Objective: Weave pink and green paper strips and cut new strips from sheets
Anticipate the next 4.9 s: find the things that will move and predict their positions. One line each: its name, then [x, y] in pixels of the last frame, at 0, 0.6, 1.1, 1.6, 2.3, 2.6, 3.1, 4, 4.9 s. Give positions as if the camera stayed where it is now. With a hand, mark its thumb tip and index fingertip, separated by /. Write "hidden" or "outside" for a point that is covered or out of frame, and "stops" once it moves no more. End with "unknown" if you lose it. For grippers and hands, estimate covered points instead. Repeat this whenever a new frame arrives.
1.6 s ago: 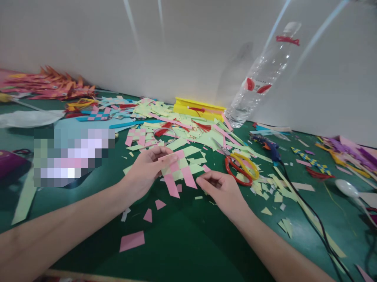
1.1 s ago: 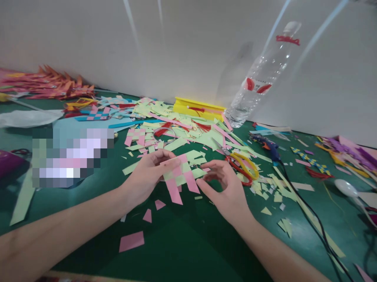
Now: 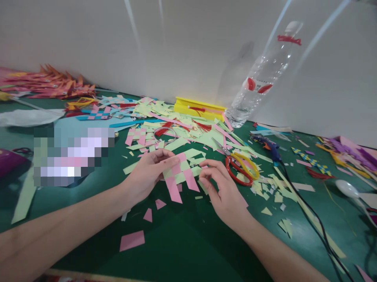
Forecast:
pink and green woven paper piece: [180, 173] [178, 169] [179, 175] [182, 182] [181, 175] [180, 174] [182, 176] [211, 168] [177, 193]
left hand: [184, 159]/[175, 162] [180, 154]/[172, 158] [184, 159]/[176, 162] [188, 165]/[181, 168] [183, 159]/[180, 162] [179, 155]/[182, 159] [179, 158]/[181, 158] [191, 241]/[212, 206] [172, 159]/[181, 153]
right hand: [205, 177]/[201, 182] [211, 170]/[209, 176] [204, 178]/[205, 180] [194, 190]/[187, 197] [213, 178]/[207, 183] [227, 163]/[223, 172] [216, 164]/[212, 155] [227, 156]/[223, 155] [190, 178]/[190, 177]

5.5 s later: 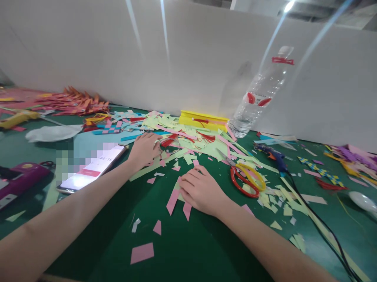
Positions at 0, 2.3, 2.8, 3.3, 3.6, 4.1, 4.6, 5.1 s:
right hand: [180, 189]/[178, 187] [186, 187]/[185, 191] [186, 185]/[184, 189] [191, 180]/[188, 184] [199, 170]/[196, 169] [192, 176]/[189, 176] [195, 177]/[191, 178] [194, 180]/[192, 181]

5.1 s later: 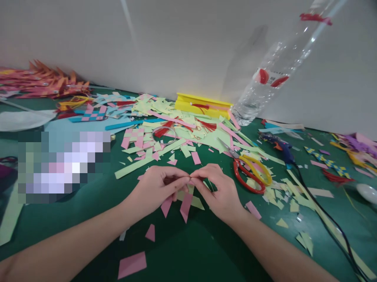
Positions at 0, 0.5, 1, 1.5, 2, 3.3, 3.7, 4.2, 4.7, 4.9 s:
left hand: [190, 179]/[192, 186] [190, 180]/[193, 192] [192, 182]/[195, 194] [193, 182]/[193, 196] [193, 183]/[192, 198] stops

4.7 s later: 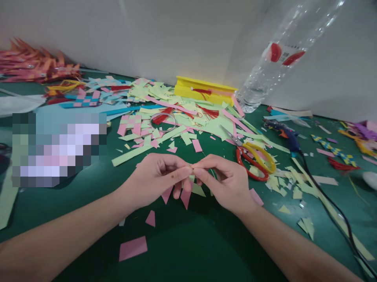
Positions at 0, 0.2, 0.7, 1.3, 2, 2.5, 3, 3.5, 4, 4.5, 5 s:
left hand: [194, 169]/[192, 185] [194, 169]/[193, 185] [195, 169]/[191, 184] [194, 168]/[188, 182] [195, 166]/[191, 181] [194, 167]/[192, 180] [192, 168]/[191, 181] [192, 167]/[192, 176] [192, 166]/[193, 173] [190, 167]/[189, 177] [189, 173]/[188, 178]

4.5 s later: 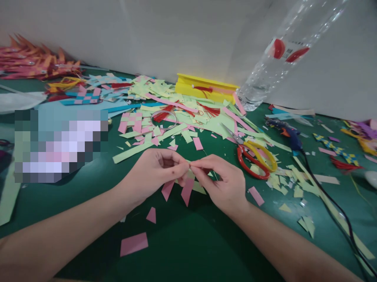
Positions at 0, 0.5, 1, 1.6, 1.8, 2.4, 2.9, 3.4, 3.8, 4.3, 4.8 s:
pink and green woven paper piece: [184, 185] [184, 185] [184, 185] [184, 185] [184, 185] [184, 185] [185, 178] [185, 176] [189, 178] [195, 181] [195, 182]
left hand: [191, 164]/[189, 174] [190, 170]/[188, 175] [190, 164]/[185, 173] [173, 139]/[175, 141] [170, 140]/[174, 137] [166, 133]/[165, 141] [184, 176]/[179, 159] [185, 172]/[178, 161] [193, 167]/[186, 149] [195, 163]/[192, 154] [196, 162]/[196, 160]
right hand: [194, 168]/[188, 169] [193, 168]/[188, 169] [194, 165]/[191, 165] [201, 157]/[197, 157] [200, 157]/[196, 158] [200, 157]/[196, 158] [201, 156]/[197, 158] [198, 159]/[194, 160] [195, 162]/[190, 164] stops

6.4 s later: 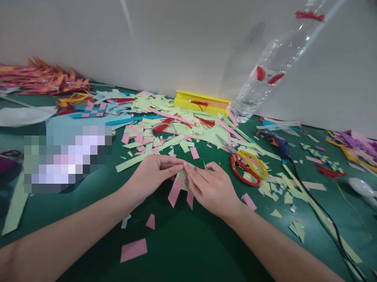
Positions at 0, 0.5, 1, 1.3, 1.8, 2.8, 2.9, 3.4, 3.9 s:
pink and green woven paper piece: [182, 183] [182, 183] [184, 184] [183, 186] [183, 186] [183, 185] [185, 186] [181, 188] [176, 173]
thin green paper sliver: [204, 163] [203, 162] [203, 161] [203, 161] [203, 161] hidden hidden [203, 168] [204, 174]
left hand: [186, 165]/[189, 163] [181, 160]/[181, 159] [170, 151]/[170, 140] [159, 144]/[162, 134] [149, 140]/[147, 129] [169, 152]/[170, 148] [183, 182]/[188, 167] [179, 197]/[197, 161] [175, 178]/[187, 151]
right hand: [189, 176]/[183, 164] [193, 174]/[187, 164] [194, 173]/[187, 168] [195, 173]/[187, 169] [195, 173]/[187, 169] [195, 173]/[185, 170] [197, 171]/[187, 168] [212, 159]/[203, 155] [215, 157]/[206, 154]

